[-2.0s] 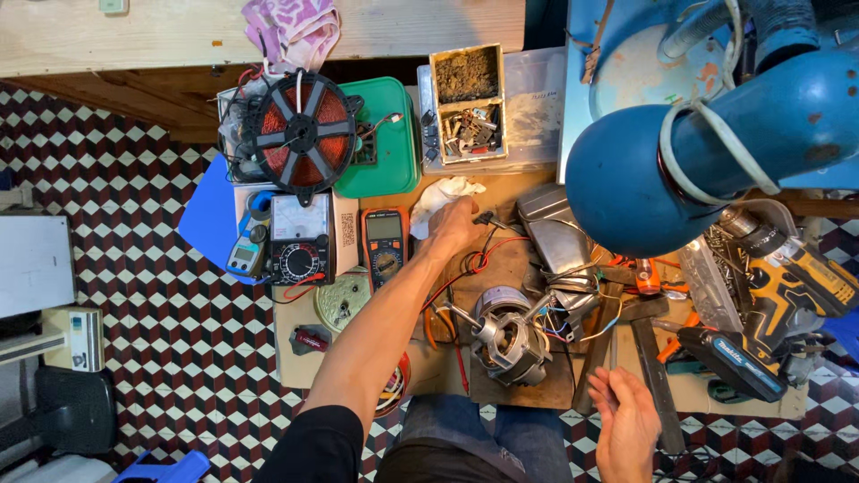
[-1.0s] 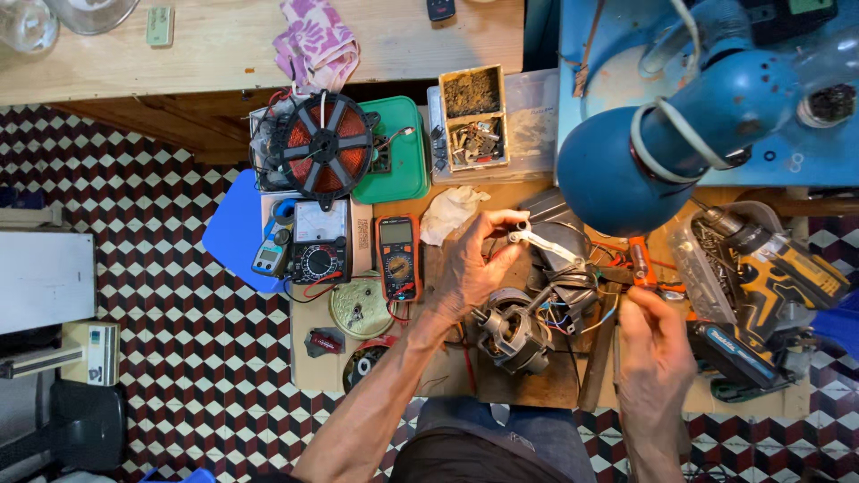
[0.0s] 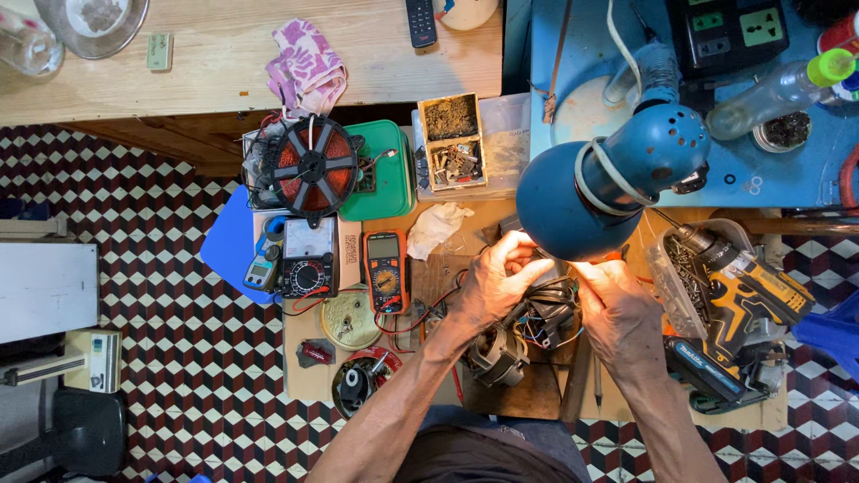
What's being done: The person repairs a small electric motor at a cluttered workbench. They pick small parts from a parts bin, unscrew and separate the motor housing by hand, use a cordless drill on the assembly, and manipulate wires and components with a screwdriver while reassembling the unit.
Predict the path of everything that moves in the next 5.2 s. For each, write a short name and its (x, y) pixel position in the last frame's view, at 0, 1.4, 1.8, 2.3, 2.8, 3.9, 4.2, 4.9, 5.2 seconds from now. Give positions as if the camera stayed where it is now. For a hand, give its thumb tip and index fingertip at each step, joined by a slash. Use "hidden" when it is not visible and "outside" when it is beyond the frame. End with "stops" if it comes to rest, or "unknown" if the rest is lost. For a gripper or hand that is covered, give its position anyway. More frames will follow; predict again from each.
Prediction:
small black plastic motor part: hidden hidden hidden hidden (531, 257) (526, 266) (481, 289) (527, 289) (519, 281)
flat metal link arm: hidden hidden hidden (552, 263) (551, 267) (536, 290) (489, 314) (533, 307) hidden
yellow and black cordless drill: (734, 298) (734, 298) (734, 298) (734, 298) (734, 298) (734, 298) (734, 298) (734, 298) (719, 285)
left hand: (547, 266)/(540, 244) (550, 267)/(545, 246) (545, 268)/(542, 246) (541, 269)/(534, 248) (536, 270)/(539, 249) (525, 274)/(532, 249) (465, 281)/(503, 273) (518, 279)/(540, 275) (506, 273)/(519, 263)
right hand: (584, 282)/(575, 258) (576, 274)/(573, 263) (572, 275)/(566, 265) (564, 278)/(557, 272) (561, 287)/(559, 274) (547, 314)/(530, 310) (512, 345)/(496, 343) (738, 339)/(740, 331) (697, 286)/(710, 291)

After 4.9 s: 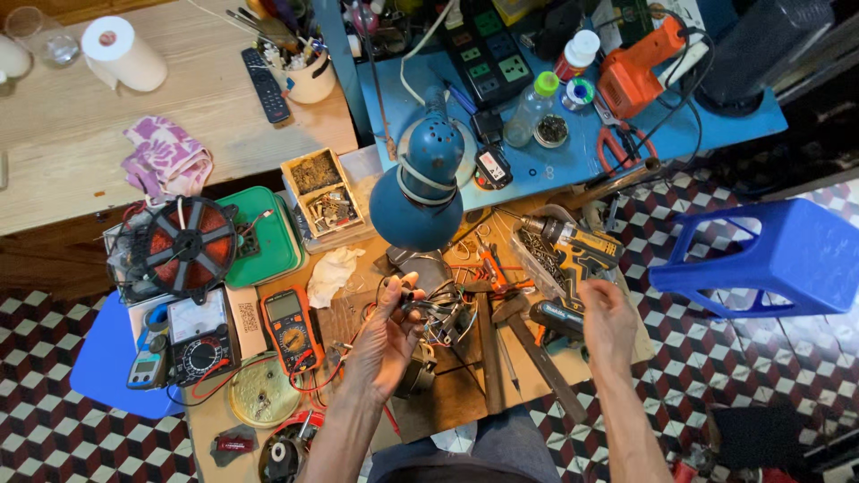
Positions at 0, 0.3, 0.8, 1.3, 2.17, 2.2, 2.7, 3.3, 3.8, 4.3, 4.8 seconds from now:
small black plastic motor part: (404, 294) (396, 289) (380, 281) (355, 272) (349, 270) (351, 270) (352, 269) (354, 270) (360, 268) (364, 268) (370, 267)
yellow and black cordless drill: (577, 266) (561, 259) (602, 285) (560, 368) (488, 346) (488, 345) (492, 346) (498, 352) (497, 354) (508, 353) (514, 357)
left hand: (393, 287)/(413, 280) (382, 285)/(394, 275) (364, 279)/(377, 273) (341, 270)/(359, 261) (332, 266)/(352, 262) (334, 265)/(354, 262) (334, 267)/(356, 260) (336, 269)/(358, 259) (342, 267)/(362, 258) (347, 265)/(367, 257) (354, 265)/(372, 259)
right hand: (572, 288)/(576, 284) (548, 264)/(560, 266) (586, 296)/(589, 287) (538, 375)/(541, 347) (466, 343)/(467, 319) (466, 342)/(467, 319) (472, 340)/(473, 318) (475, 351)/(472, 339) (477, 349)/(477, 332) (492, 346)/(486, 335) (497, 348)/(487, 340)

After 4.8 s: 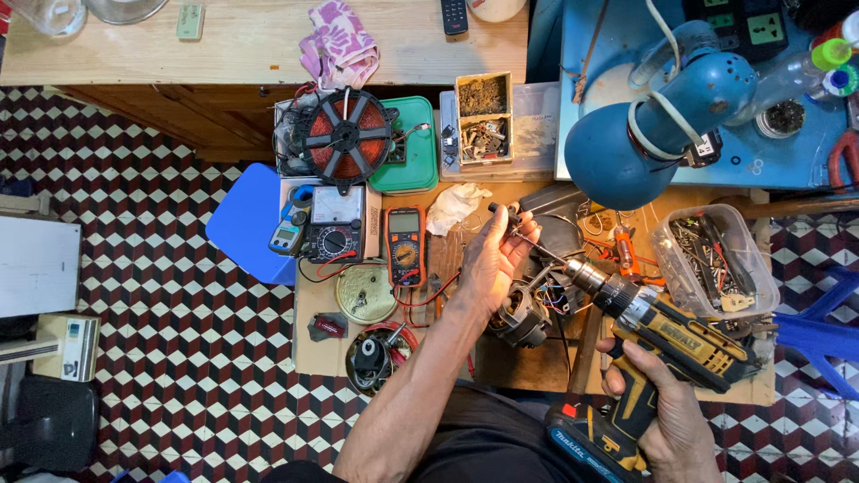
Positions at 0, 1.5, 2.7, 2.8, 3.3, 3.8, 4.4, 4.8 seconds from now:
small black plastic motor part: (511, 219) (497, 223) (385, 303) (376, 309) (364, 335) (388, 335) (402, 356) (448, 323)
flat metal link arm: hidden hidden (395, 321) (388, 328) (375, 353) (396, 355) (412, 378) (456, 349)
yellow and black cordless drill: (647, 362) (726, 403) (745, 277) stops
wooden-handled hammer: (585, 349) (585, 349) (585, 349) (597, 328) (641, 356) stops
thin black cable: (565, 349) (565, 349) (565, 349) (565, 349) (565, 356) (520, 365) stops
left hand: (498, 211)/(515, 211) (485, 214)/(500, 216) (371, 297)/(387, 289) (362, 306)/(377, 298) (351, 330)/(368, 322) (376, 330)/(392, 322) (388, 349)/(406, 341) (428, 317)/(451, 312)
right hand: (632, 347)/(618, 334) (723, 382)/(711, 358) (568, 373)/(591, 370) (569, 370)/(591, 366) (549, 384)/(568, 374) (490, 392)/(509, 383) (532, 351)/(539, 342) (539, 347)/(544, 337)

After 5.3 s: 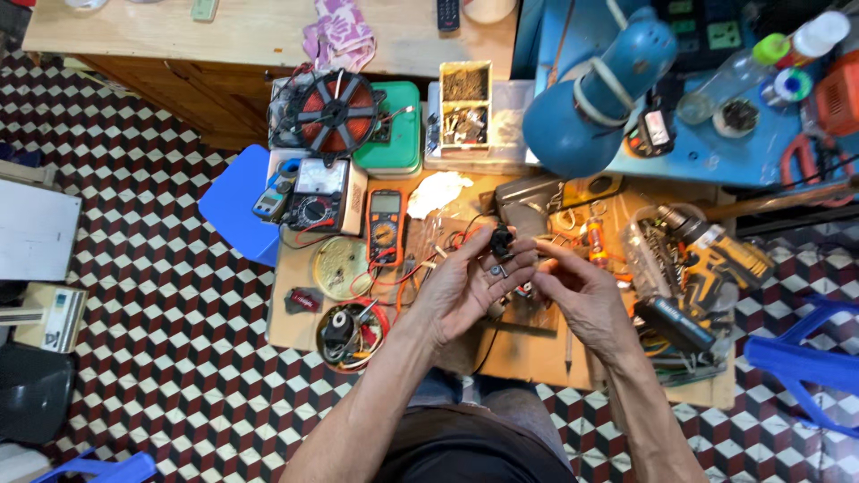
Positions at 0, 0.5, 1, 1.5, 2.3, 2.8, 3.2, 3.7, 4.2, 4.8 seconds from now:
small black plastic motor part: (501, 241) (519, 224) (517, 243) (516, 251) (538, 260) (541, 261) (547, 269) (539, 269) (530, 269) (532, 273)
flat metal link arm: (498, 271) (554, 234) (569, 223) (567, 220) (566, 241) (599, 242) (605, 246) (599, 248) (592, 252) (589, 252)
left hand: (482, 225)/(513, 232) (502, 209)/(531, 219) (519, 227)/(532, 224) (526, 231)/(530, 236) (550, 235)/(557, 245) (551, 237)/(557, 247) (562, 248)/(566, 249) (554, 248)/(561, 250) (545, 251)/(554, 253) (542, 249)/(549, 252)
right hand: (539, 276)/(535, 251) (578, 240)/(575, 219) (589, 233)/(589, 213) (583, 242)/(590, 220) (566, 238)/(574, 212) (608, 246)/(608, 247) (599, 248)/(596, 247) (594, 251)/(592, 246) (591, 254)/(589, 251) (585, 253)/(583, 250)

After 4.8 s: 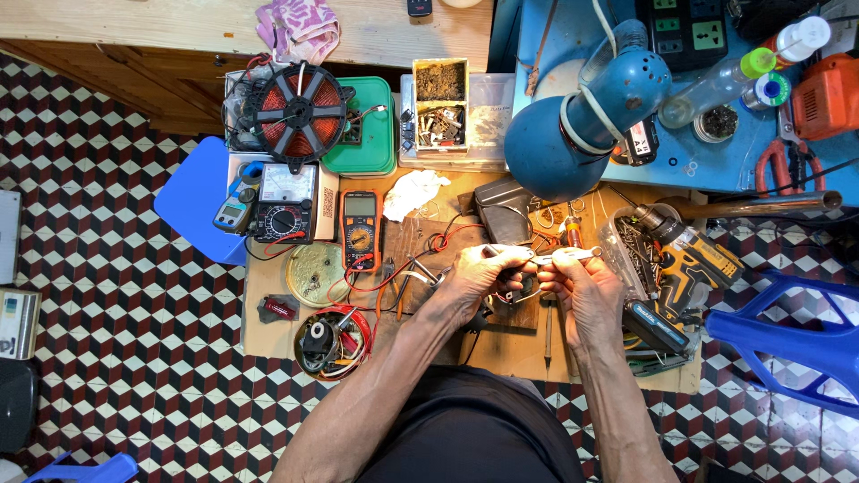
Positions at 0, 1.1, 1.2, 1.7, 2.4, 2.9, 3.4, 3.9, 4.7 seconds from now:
small black plastic motor part: (510, 276) (506, 275) (508, 275) (500, 274) (504, 275) (500, 252) (509, 249) (513, 246) (517, 246)
flat metal link arm: (565, 256) (565, 258) (567, 258) (536, 261) (534, 263) (559, 277) (551, 274) stops
left hand: (520, 254)/(527, 255) (518, 253)/(524, 254) (518, 254)/(525, 254) (515, 255)/(521, 257) (518, 254)/(525, 258) (496, 229)/(513, 238) (498, 220)/(515, 244) (503, 222)/(509, 240) (507, 224)/(513, 236)
right hand: (561, 258)/(560, 254) (558, 259)/(556, 255) (560, 259)/(557, 254) (541, 279)/(545, 257) (542, 277)/(537, 257) (562, 263)/(554, 250) (555, 257)/(546, 245) (547, 259)/(541, 247) (548, 257)/(543, 247)

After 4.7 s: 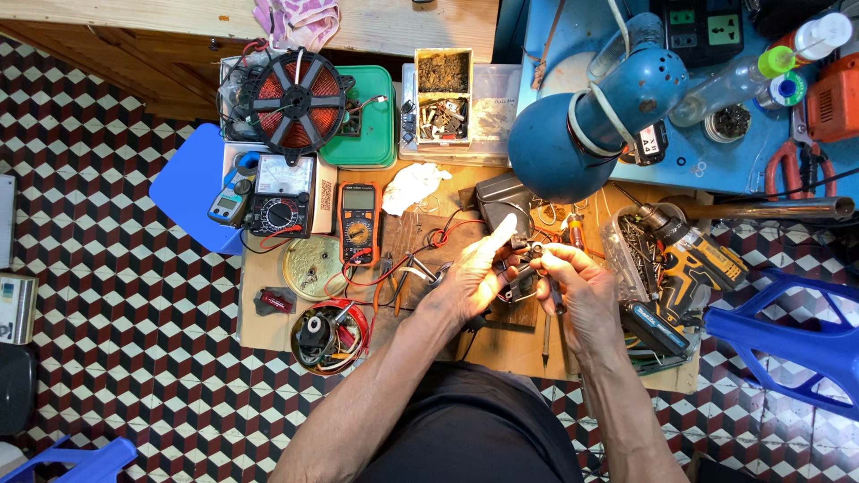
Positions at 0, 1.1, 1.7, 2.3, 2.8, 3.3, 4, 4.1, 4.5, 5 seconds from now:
left hand: (509, 222)/(515, 234) (513, 225)/(516, 234) (510, 226)/(515, 225) (521, 240)/(534, 241) (523, 241)/(535, 240) (522, 234)/(530, 242) (521, 231)/(530, 236) stops
right hand: (550, 257)/(545, 247) (552, 254)/(545, 245) (557, 257)/(551, 248) (554, 251)/(549, 244) (549, 247)/(543, 249) (547, 246)/(542, 245) (546, 237)/(540, 233) (546, 238)/(541, 234) (542, 243)/(537, 234) (542, 242)/(533, 234)

